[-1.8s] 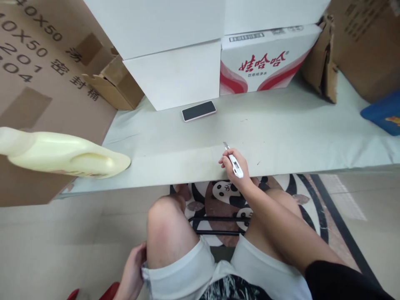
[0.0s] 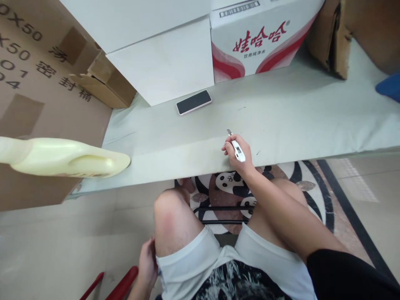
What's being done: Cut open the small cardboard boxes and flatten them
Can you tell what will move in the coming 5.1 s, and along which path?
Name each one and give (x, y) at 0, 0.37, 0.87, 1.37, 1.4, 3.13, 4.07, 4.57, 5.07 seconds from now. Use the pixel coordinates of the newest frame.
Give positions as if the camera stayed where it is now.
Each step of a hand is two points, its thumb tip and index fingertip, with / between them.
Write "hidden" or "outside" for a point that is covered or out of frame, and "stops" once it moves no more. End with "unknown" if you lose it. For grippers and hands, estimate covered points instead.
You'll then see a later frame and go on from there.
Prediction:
white utility knife: (237, 148) (236, 149) (233, 150) (232, 149) (233, 149) (229, 158) (248, 152) (255, 152) (226, 127)
small taped cardboard box: (109, 83) (109, 83) (109, 83) (109, 83) (109, 83) (128, 114) (207, 131) (194, 145) (186, 154)
left hand: (156, 239)/(158, 240) (156, 231)/(158, 233) (151, 245)/(155, 249) (154, 230)/(158, 231) (151, 231)/(157, 233) (127, 123)/(116, 112) (198, 113)/(200, 110) (185, 135)/(183, 114) unknown
right hand: (225, 143)/(226, 144) (224, 144)/(224, 145) (221, 145)/(222, 146) (221, 145)/(221, 146) (221, 145)/(221, 146) (220, 153)/(220, 155) (232, 146)/(238, 139) (238, 143)/(245, 138) (207, 140)/(214, 124)

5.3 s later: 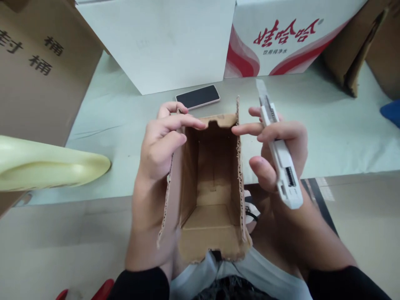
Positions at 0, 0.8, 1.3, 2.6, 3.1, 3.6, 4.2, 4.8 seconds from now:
white utility knife: (279, 152) (296, 164) (265, 165) (301, 178) (288, 210) (268, 236) (278, 167) (289, 144)
small taped cardboard box: (208, 183) (217, 168) (227, 170) (225, 156) (213, 171) (215, 172) (223, 152) (217, 136)
left hand: (183, 139)/(202, 127) (188, 124)/(180, 95) unknown
right hand: (246, 163)/(256, 144) (264, 170)/(268, 153) (234, 174)/(240, 162) (269, 200)/(257, 175) (248, 233)/(251, 205) (234, 237)/(230, 226) (235, 180)/(255, 158) (265, 137)/(262, 131)

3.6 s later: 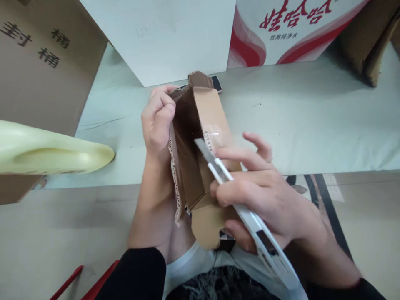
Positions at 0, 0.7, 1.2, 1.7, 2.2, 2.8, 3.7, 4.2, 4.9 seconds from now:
white utility knife: (253, 223) (271, 157) (288, 135) (291, 138) (272, 133) (327, 153) (278, 160) stops
small taped cardboard box: (201, 158) (215, 142) (214, 127) (231, 90) (224, 124) (237, 134) (231, 133) stops
left hand: (172, 99)/(170, 120) (203, 117)/(191, 87) (170, 100)/(177, 96) unknown
right hand: (221, 223)/(217, 212) (227, 170)/(248, 148) (262, 128)/(261, 123) (248, 142)/(268, 116) (247, 132)/(254, 120) (288, 127)/(272, 116) (242, 141)/(244, 136) (245, 141)/(242, 137) (246, 144)/(243, 140)

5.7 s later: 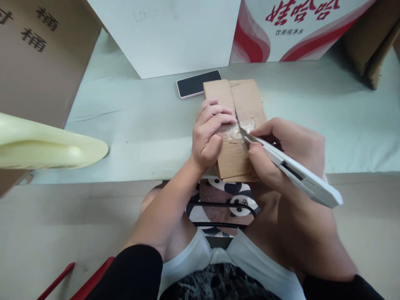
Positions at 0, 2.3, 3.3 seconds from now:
white utility knife: (292, 169) (291, 141) (263, 140)
small taped cardboard box: (235, 130) (233, 134) (183, 113)
left hand: (224, 134)/(235, 127) (230, 121)/(227, 131) (162, 113)/(161, 134)
right hand: (253, 146)/(253, 145) (249, 143)/(260, 113) (242, 136)/(253, 133)

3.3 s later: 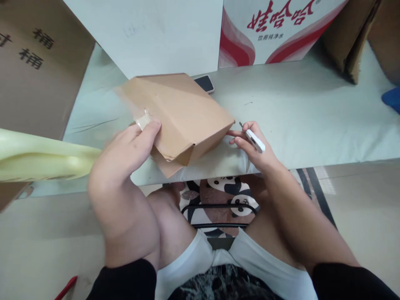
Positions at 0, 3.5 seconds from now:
white utility knife: (253, 138) (295, 137)
small taped cardboard box: (175, 118) (213, 83)
left hand: (155, 120)/(156, 139) (155, 108)/(160, 108)
right hand: (233, 136)/(244, 133) (262, 123)/(256, 128)

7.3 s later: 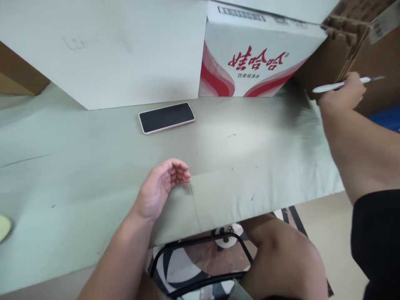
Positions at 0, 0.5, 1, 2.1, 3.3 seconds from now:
white utility knife: hidden hidden (312, 98) outside hidden
small open cardboard box: (19, 73) (19, 73) (19, 73) outside hidden
left hand: (174, 159)/(184, 170) (173, 167)/(185, 173) (163, 168)/(179, 173) outside unknown

